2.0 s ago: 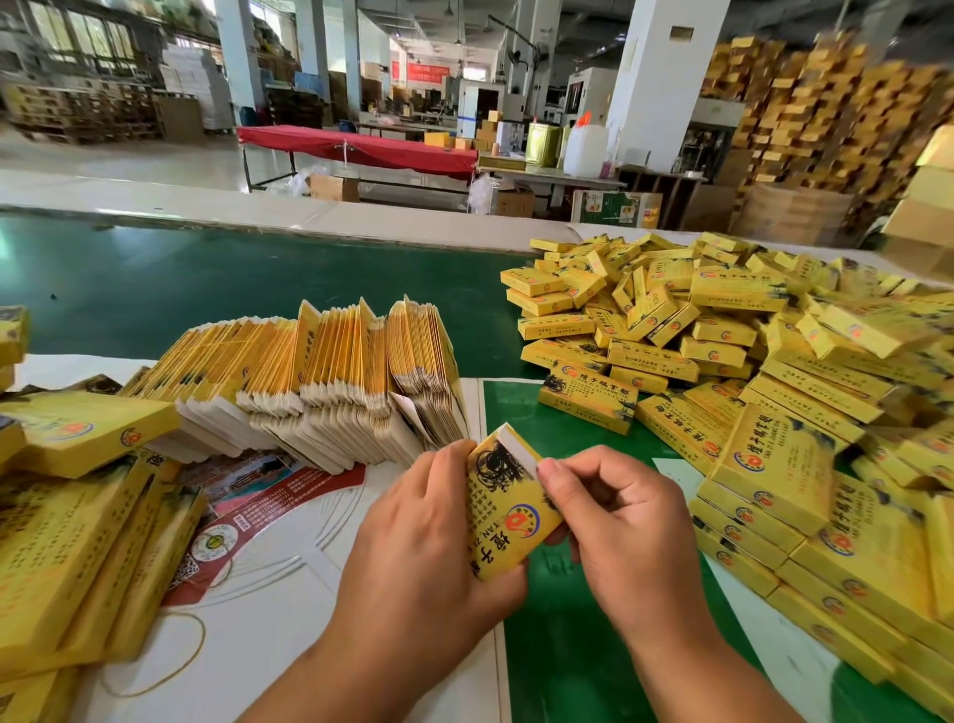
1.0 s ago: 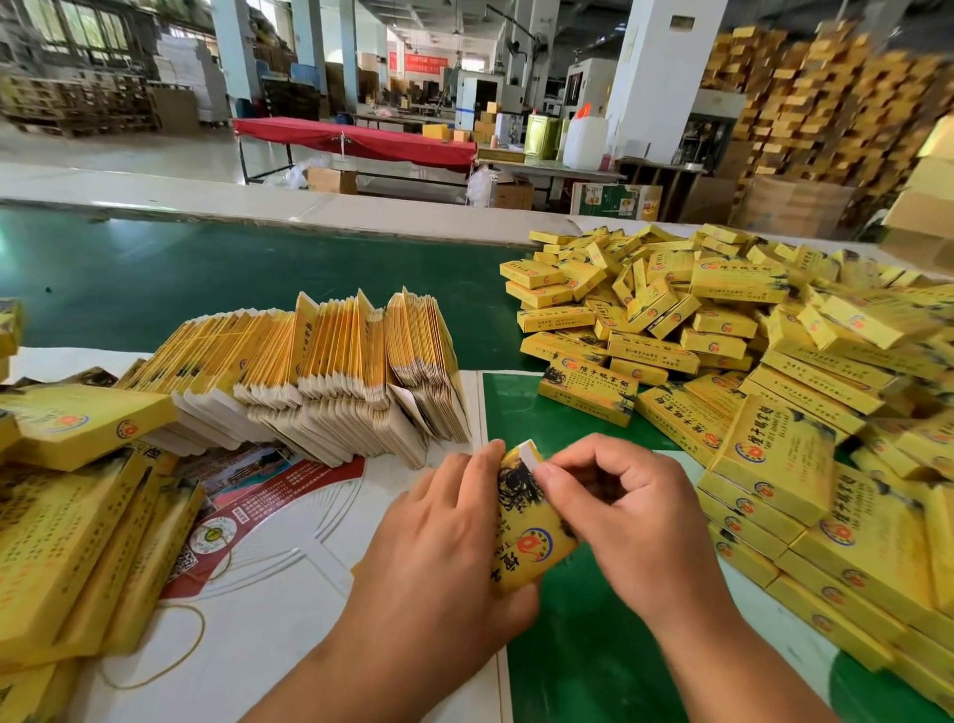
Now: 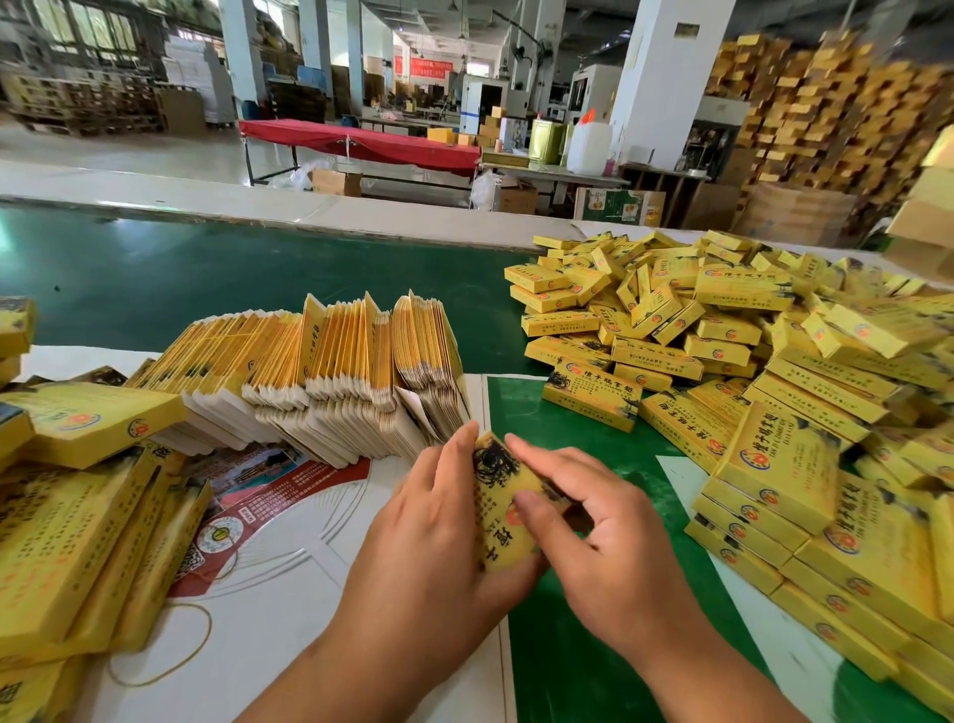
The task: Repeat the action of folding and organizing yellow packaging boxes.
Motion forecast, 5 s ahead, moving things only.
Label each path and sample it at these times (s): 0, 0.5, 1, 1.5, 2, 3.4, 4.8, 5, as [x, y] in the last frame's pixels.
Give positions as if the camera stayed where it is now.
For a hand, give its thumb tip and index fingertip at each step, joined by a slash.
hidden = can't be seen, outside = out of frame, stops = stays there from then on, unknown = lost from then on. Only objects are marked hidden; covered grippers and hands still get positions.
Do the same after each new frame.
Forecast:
yellow packaging box: [504, 507] [554, 494] [521, 498] [516, 507] [510, 509] [531, 491] [557, 522] [554, 497]
left hand: [562, 558]/[498, 414] [534, 516]/[538, 473] [499, 490]/[465, 422] [497, 472]/[484, 468] [483, 470]/[492, 409] [550, 554]/[503, 433] [525, 517]/[524, 473] [506, 498]/[504, 467]
right hand: [518, 488]/[503, 436] [555, 482]/[536, 504] [537, 477]/[565, 440] [533, 478]/[532, 473] [541, 473]/[545, 409] [553, 450]/[537, 454] [563, 471]/[564, 447] [566, 471]/[574, 439]

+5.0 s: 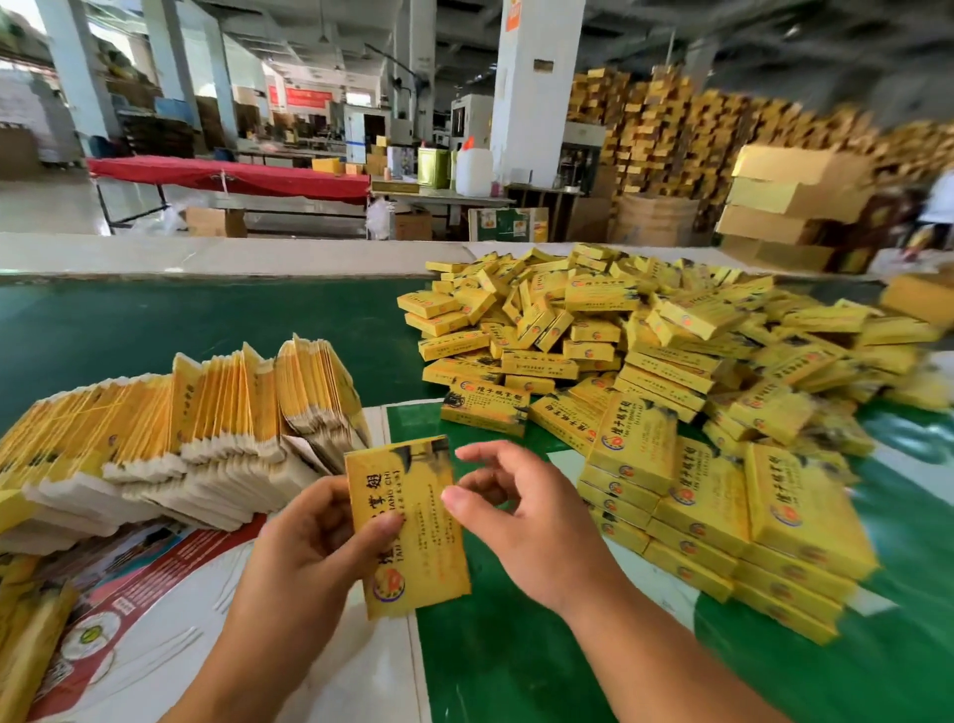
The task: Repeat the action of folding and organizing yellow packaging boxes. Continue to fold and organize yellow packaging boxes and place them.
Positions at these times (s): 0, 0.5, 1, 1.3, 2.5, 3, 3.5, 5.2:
yellow packaging box: [407, 525] [750, 440] [724, 470] [708, 475] [675, 475] stops
yellow packaging box: hidden hidden hidden hidden [345, 428] [317, 479] [368, 542] [399, 624]
left hand: [393, 530]/[392, 500] [404, 544]/[418, 526] [412, 567]/[423, 546] [418, 561]/[424, 561] [337, 500]/[337, 530] [284, 450]/[383, 465] [281, 471]/[381, 494] [453, 547]/[504, 566]
right hand: [446, 492]/[451, 460] [781, 419]/[783, 407] [742, 439]/[759, 456] [721, 445]/[756, 467] [357, 481]/[352, 434] [396, 514]/[383, 478] [415, 520]/[443, 422] [442, 529]/[461, 564]

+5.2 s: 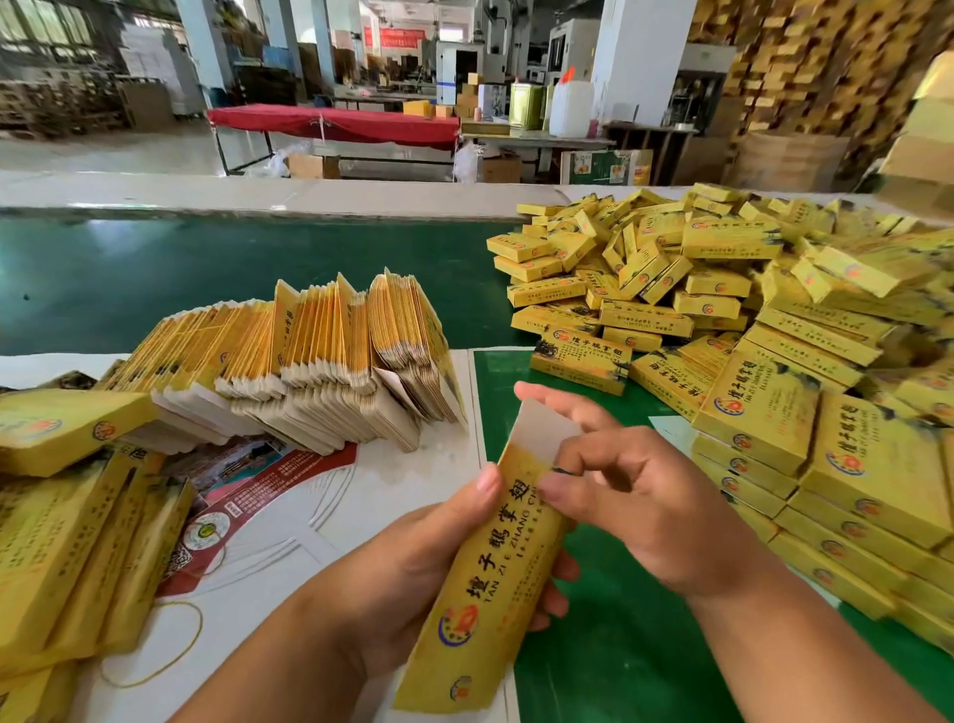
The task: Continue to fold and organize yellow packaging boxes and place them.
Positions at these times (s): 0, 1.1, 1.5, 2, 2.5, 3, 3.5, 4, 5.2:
yellow packaging box: [489, 574] [495, 538] [508, 545] [512, 520] [511, 559] [528, 583] [492, 575] [498, 587] [498, 481]
left hand: [556, 503]/[601, 530] [437, 419]/[479, 455] [468, 433]/[498, 459] [503, 465]/[527, 450] [514, 492]/[490, 426] [510, 501]/[478, 512] [507, 485]/[451, 389] [496, 470]/[467, 477] [535, 547]/[482, 421]
right hand: [543, 481]/[561, 523] [519, 453]/[511, 502] [545, 423]/[540, 493] [541, 446]/[552, 399] [555, 446]/[569, 486] [534, 460]/[558, 498] [515, 491]/[524, 400] [521, 479]/[499, 461] [538, 435]/[518, 438]

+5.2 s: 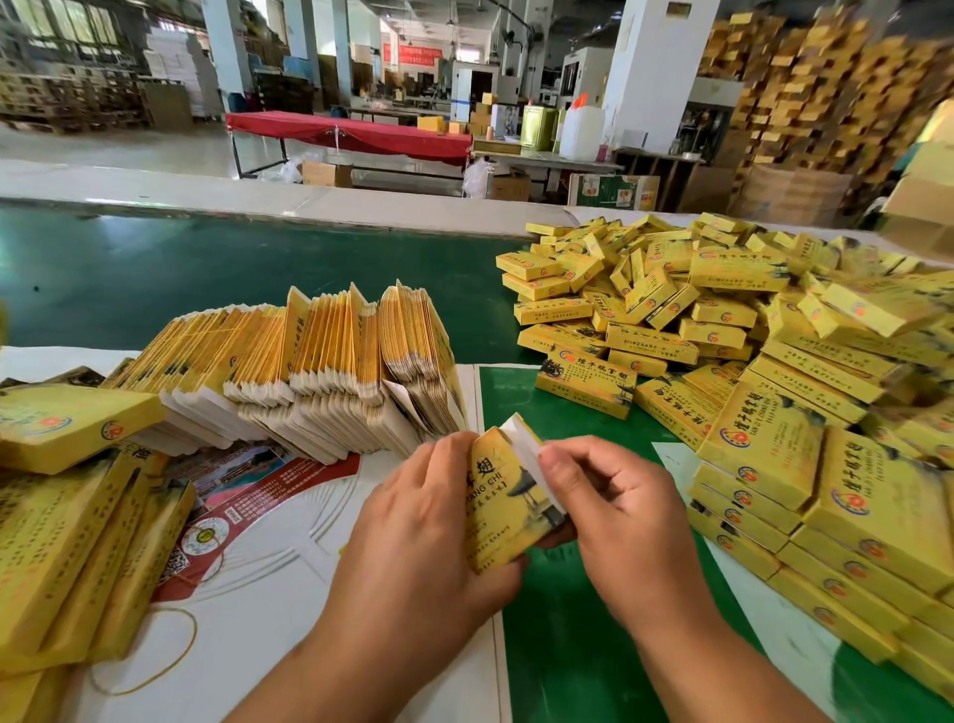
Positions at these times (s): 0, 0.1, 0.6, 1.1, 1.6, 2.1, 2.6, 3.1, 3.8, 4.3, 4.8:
yellow packaging box: [504, 499] [504, 498] [500, 499] [493, 502] [581, 538] [503, 498] [497, 509] [497, 512] [494, 511] [507, 492] [493, 491]
left hand: [538, 568]/[490, 437] [537, 567]/[492, 439] [530, 566]/[487, 429] [535, 549]/[483, 420] [549, 551]/[553, 469] [480, 486]/[485, 424] [489, 467]/[487, 471] [469, 476]/[485, 430] [478, 466]/[466, 417] [533, 556]/[495, 436] [537, 544]/[492, 441]
right hand: [546, 455]/[526, 457] [547, 454]/[526, 463] [534, 461]/[508, 471] [510, 491]/[498, 426] [551, 485]/[536, 506] [545, 467]/[562, 436] [544, 454]/[536, 466] [539, 462]/[531, 421] [527, 463]/[533, 465] [539, 450]/[526, 443] [528, 460]/[510, 431]

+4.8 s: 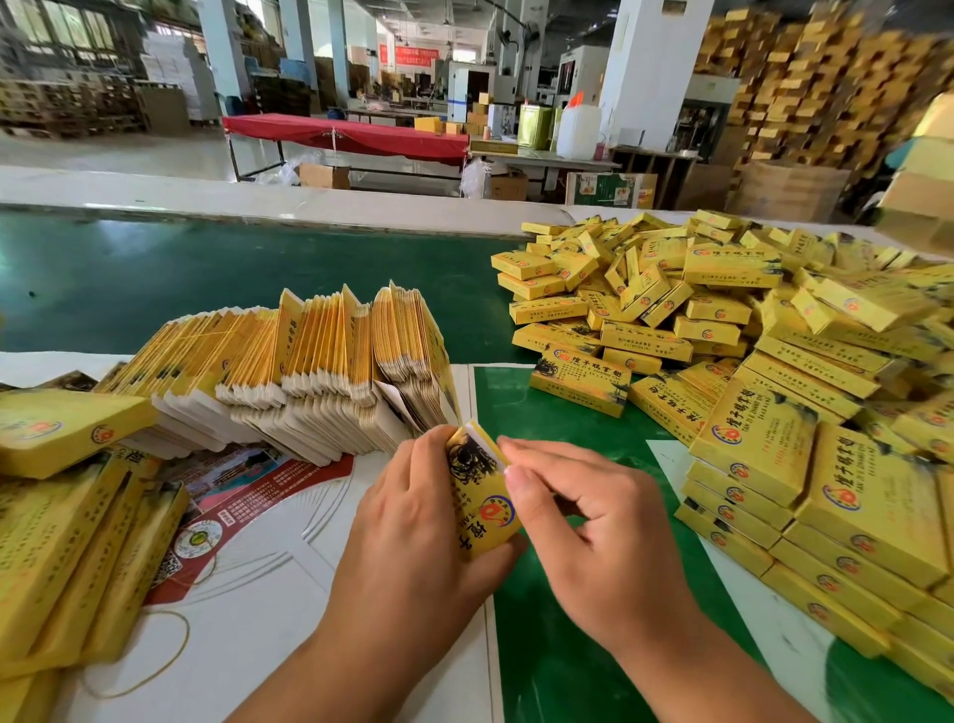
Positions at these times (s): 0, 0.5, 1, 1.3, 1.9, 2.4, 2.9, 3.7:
yellow packaging box: [481, 492] [475, 489] [488, 492] [464, 487] [487, 519] [521, 488] outside outside
left hand: [526, 544]/[481, 441] [526, 529]/[478, 429] [538, 544]/[481, 427] [515, 524]/[463, 421] [464, 460]/[487, 450] [432, 453]/[442, 423] [446, 484]/[447, 468] [474, 519]/[508, 561]
right hand: [515, 460]/[498, 432] [505, 471]/[492, 428] [526, 458]/[512, 435] [489, 483]/[484, 425] [521, 476]/[509, 451] [561, 478]/[556, 441] outside outside

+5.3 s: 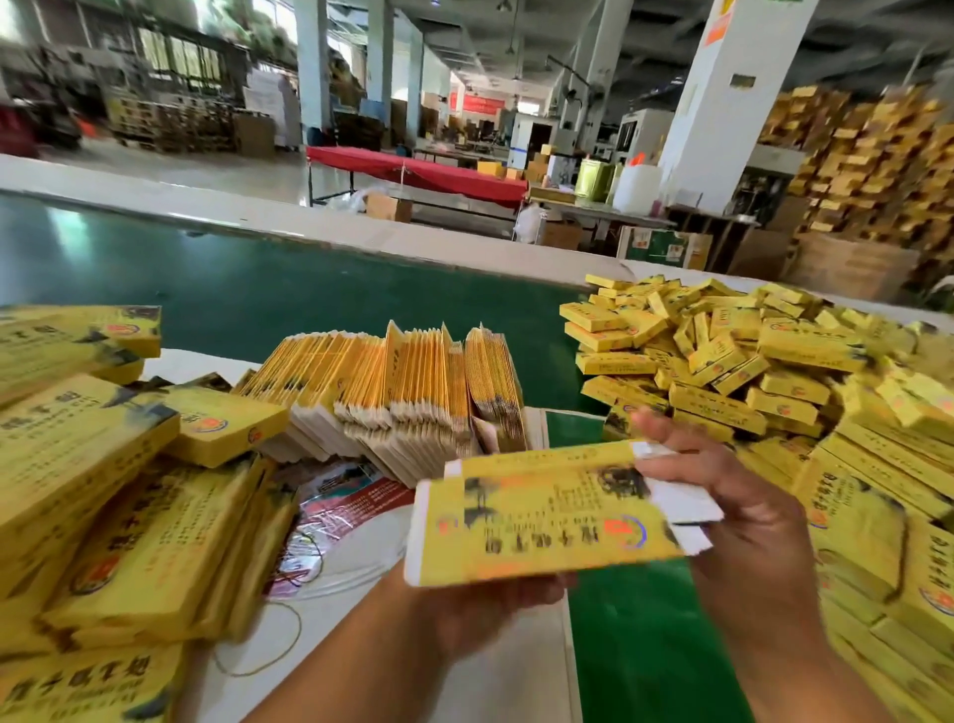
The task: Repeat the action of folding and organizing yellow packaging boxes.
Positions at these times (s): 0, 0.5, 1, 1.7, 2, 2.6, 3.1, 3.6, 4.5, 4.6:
yellow packaging box: [555, 514] [586, 616] [575, 578] [570, 627] [591, 623] [571, 551] [556, 546] [589, 575] [574, 577] [566, 582]
left hand: [515, 501]/[561, 515] [588, 584]/[635, 551] [585, 558]/[614, 543] [618, 546]/[643, 562] [635, 583]/[649, 595] [626, 574]/[595, 510] [615, 570]/[565, 496] [563, 489]/[590, 520] [599, 538]/[621, 524] [588, 559]/[624, 540]
right hand: [631, 490]/[635, 462] [616, 535]/[603, 471] [647, 541]/[595, 458] [590, 548]/[568, 549] [623, 522]/[580, 536] [590, 529]/[563, 510] [590, 516]/[575, 558] [633, 486]/[591, 514] [620, 494]/[622, 451] [617, 501]/[625, 467]

